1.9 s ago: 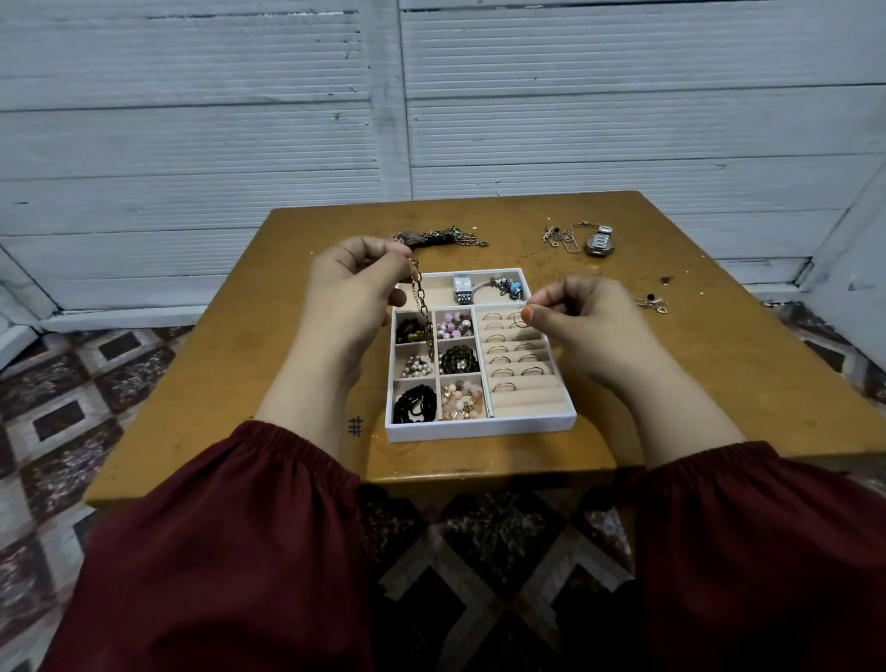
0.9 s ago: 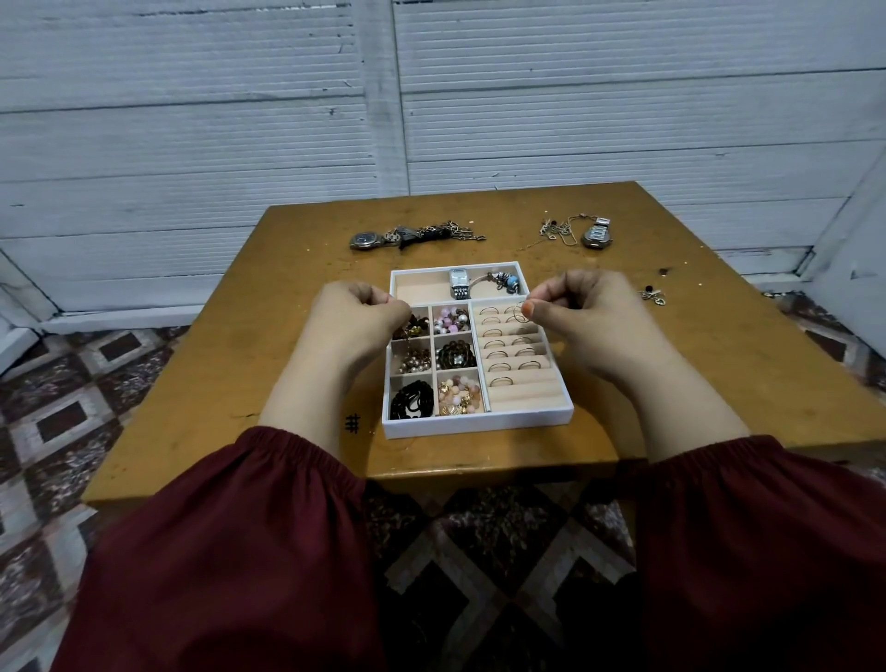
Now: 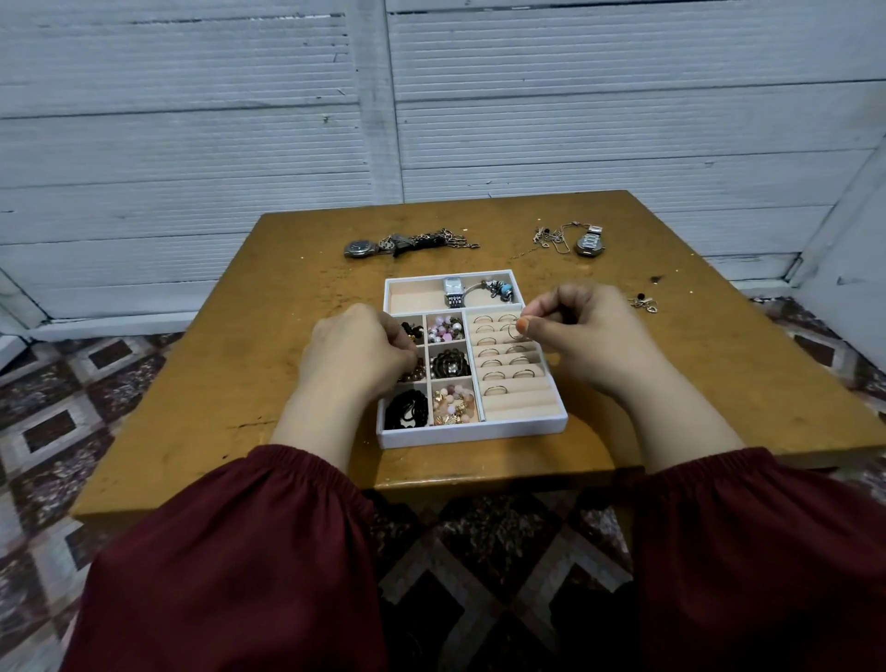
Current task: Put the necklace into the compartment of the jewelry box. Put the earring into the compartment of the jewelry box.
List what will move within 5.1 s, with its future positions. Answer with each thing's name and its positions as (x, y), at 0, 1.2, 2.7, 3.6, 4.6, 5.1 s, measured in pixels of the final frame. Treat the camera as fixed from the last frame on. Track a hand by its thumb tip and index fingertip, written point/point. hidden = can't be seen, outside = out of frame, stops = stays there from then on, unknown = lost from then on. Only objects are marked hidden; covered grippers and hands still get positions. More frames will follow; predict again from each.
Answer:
thin metal ring: (515, 330) (523, 379) (525, 389) (525, 389) hidden hidden
left hand: (411, 351)/(412, 359) (441, 304)/(445, 314) (437, 299)/(442, 308) (519, 268)/(519, 280) (572, 217)/(566, 225) (553, 215)/(548, 226)
right hand: (515, 320)/(522, 322) (526, 382)/(531, 382) (521, 375)/(542, 380) (612, 268)/(611, 270) (656, 295)/(661, 300) (644, 301)/(645, 298)

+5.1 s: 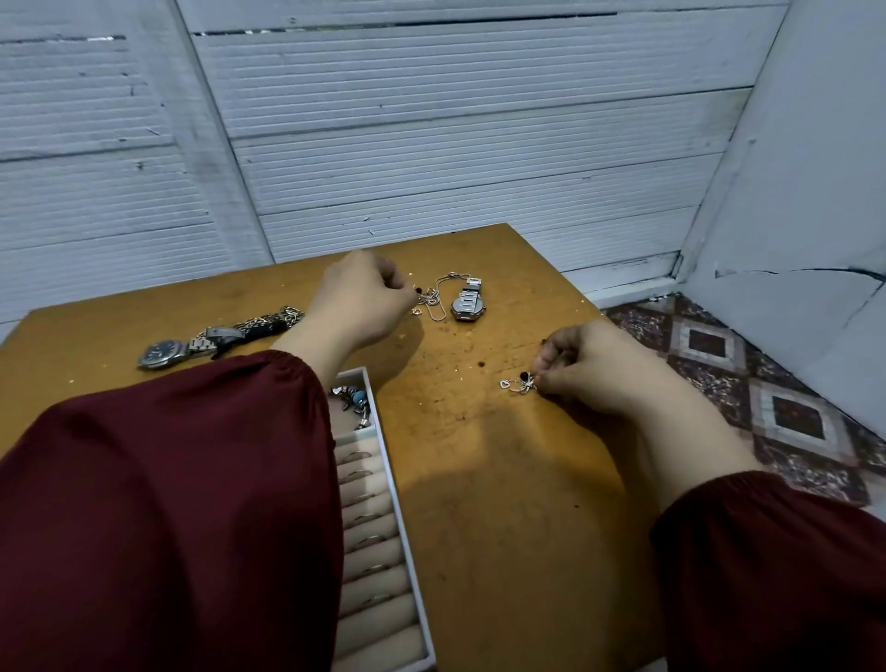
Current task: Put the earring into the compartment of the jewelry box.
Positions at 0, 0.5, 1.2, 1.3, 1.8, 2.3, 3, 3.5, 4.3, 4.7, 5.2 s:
dangling heart earring with black stone: (521, 382) (514, 375) (489, 343) (489, 344) (489, 346) (488, 346) (488, 349) (489, 350) (495, 336) (453, 336) (302, 385)
dangling heart earring with black stone: (421, 296) (421, 296) (421, 296) (421, 296) (408, 306) (403, 293) (419, 296) (421, 286) (414, 263) (374, 275) (245, 357)
left hand: (410, 284)/(407, 299) (386, 291)/(382, 301) (406, 281)/(420, 282) (405, 278)/(417, 273) (411, 300)/(401, 300) (400, 267)/(398, 279) (418, 280)/(420, 282) (411, 286)/(422, 271) (408, 260)/(413, 245) (373, 259)/(358, 242) (238, 331)/(207, 315)
right hand: (536, 381)/(536, 378) (516, 360)/(525, 371) (500, 307)/(486, 296) (499, 308)/(485, 297) (497, 314)/(489, 309) (498, 311)/(487, 302) (490, 325)/(487, 318) (494, 325)/(489, 317) (502, 296)/(500, 280) (464, 282)/(459, 259) (336, 329)/(321, 300)

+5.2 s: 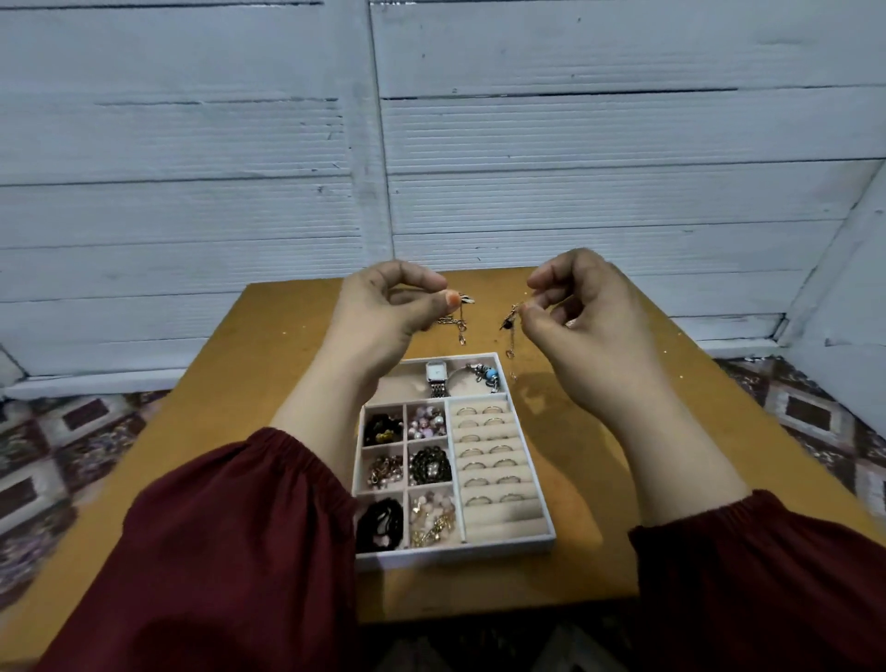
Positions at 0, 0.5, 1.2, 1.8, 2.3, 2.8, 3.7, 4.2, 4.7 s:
dangling heart earring with black stone: (509, 331) (461, 418) (396, 450) (399, 449) (402, 448) (391, 459) (370, 524) stops
dangling heart earring with black stone: (461, 316) (376, 397) (369, 465) (377, 511) (381, 535) (373, 531) stops
left hand: (458, 300)/(444, 287) (376, 373)/(358, 364) (370, 444)/(358, 434) (371, 493)/(372, 475) (368, 524)/(386, 506) (345, 436)/(343, 423) (334, 420)/(326, 406) (337, 421)/(329, 408) (374, 422)/(369, 407)
right hand: (526, 305)/(527, 284) (476, 380)/(482, 358) (416, 412)/(418, 387) (413, 417)/(415, 396) (418, 421)/(417, 399) (406, 429)/(407, 408) (390, 503)/(382, 493) (387, 531)/(390, 516) (407, 466)/(406, 467)

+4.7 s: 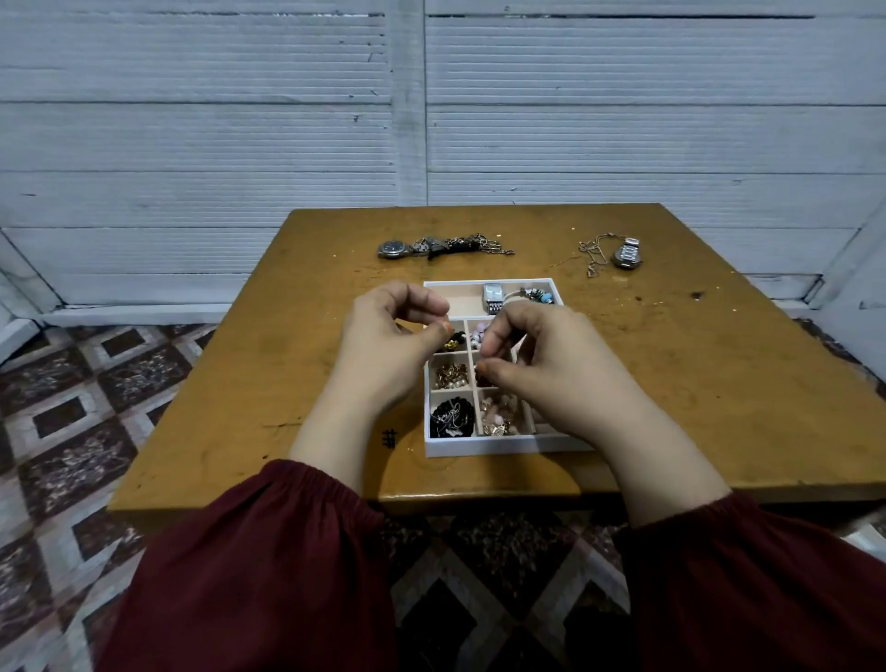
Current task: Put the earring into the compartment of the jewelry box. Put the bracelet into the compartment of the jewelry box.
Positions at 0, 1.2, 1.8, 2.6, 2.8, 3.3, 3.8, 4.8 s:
thin chain bracelet with blue bead: hidden (585, 248) (586, 276) (557, 204) (537, 196) (488, 200) (477, 207) (480, 206)
left hand: (448, 326)/(446, 308) (564, 233)/(570, 230) (594, 266)/(583, 251) (563, 185)/(556, 192) (539, 172)/(535, 179) (490, 178)/(487, 186) (478, 186)/(476, 194) (481, 187)/(479, 195)
right hand: (482, 364)/(486, 361) (632, 241)/(631, 234) (660, 237)/(661, 226) (603, 239)/(603, 236) (569, 237)/(570, 235) (507, 277)/(507, 270) (510, 263)/(506, 265) (520, 261)/(516, 254)

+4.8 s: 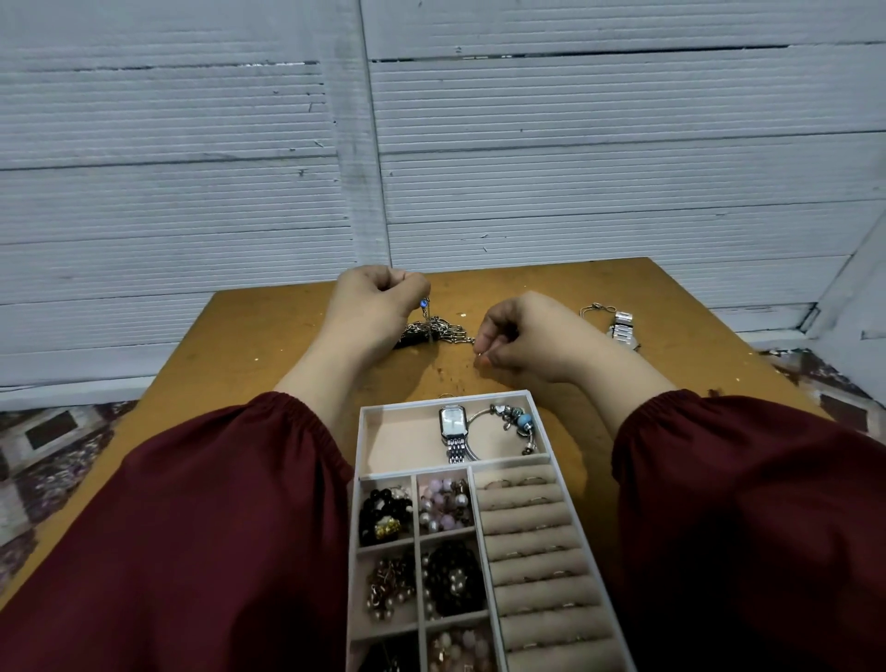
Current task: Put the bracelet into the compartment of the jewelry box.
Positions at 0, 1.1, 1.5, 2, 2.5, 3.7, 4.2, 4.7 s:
thin chain bracelet with blue bead: (425, 312) (416, 534) (417, 600) (424, 622) (422, 621) (419, 620) (394, 632) (436, 656)
thin metal ring: (480, 359) (541, 542) (558, 642) outside outside stops
left hand: (428, 281)/(425, 293) (395, 434)/(406, 461) (394, 484)/(401, 520) (406, 499)/(411, 542) (406, 499)/(407, 541) (402, 498)/(407, 538) (385, 505)/(392, 544) (428, 540)/(432, 573)
right hand: (488, 364)/(481, 357) (551, 521)/(557, 506) (570, 619)/(568, 618) outside outside (534, 634)/(540, 645) (529, 568)/(527, 589) (517, 553)/(514, 576)

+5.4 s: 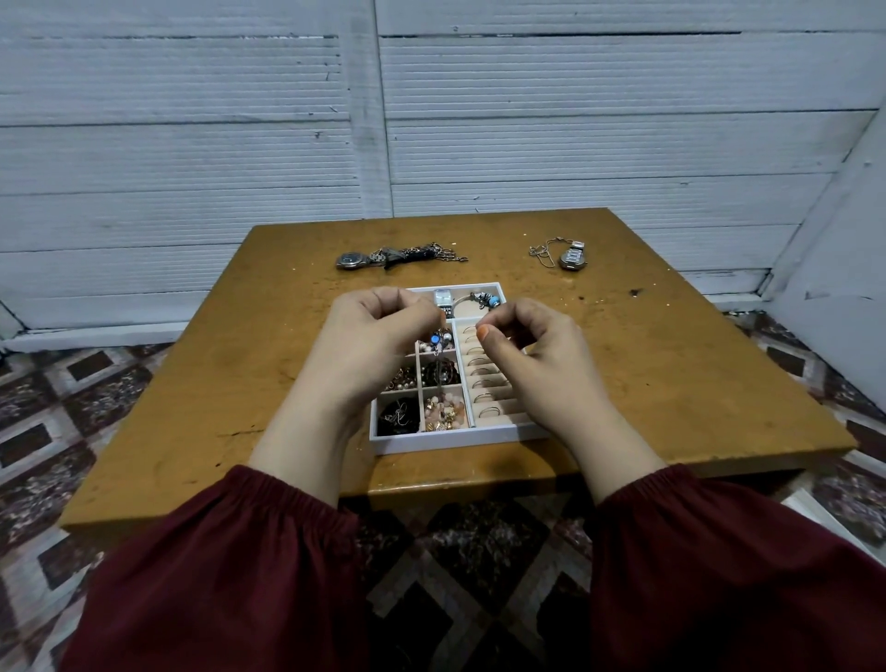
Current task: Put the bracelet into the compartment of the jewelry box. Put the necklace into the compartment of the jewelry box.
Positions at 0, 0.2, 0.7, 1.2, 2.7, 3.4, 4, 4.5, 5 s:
thin chain bracelet with blue bead: (436, 346) (437, 349) (439, 364) (442, 398) (437, 414) (437, 414) hidden hidden hidden
black cord bracelet: (410, 255) (410, 255) (410, 255) (410, 255) (410, 255) (410, 255) (410, 255) (419, 245) (398, 238)
left hand: (439, 314)/(441, 324) (443, 313)/(443, 326) (447, 330)/(449, 340) (448, 364)/(440, 373) (482, 295)/(475, 303) (417, 228)/(420, 226) (425, 248)/(421, 238) (418, 235)/(413, 235) (392, 216)/(392, 216)
right hand: (483, 327)/(480, 332) (484, 328)/(481, 333) (485, 328)/(484, 334) (490, 327)/(488, 333) (513, 307)/(512, 312) (496, 235)/(497, 242) (471, 229)/(471, 230) (460, 230)/(461, 233) (441, 252)/(441, 249)

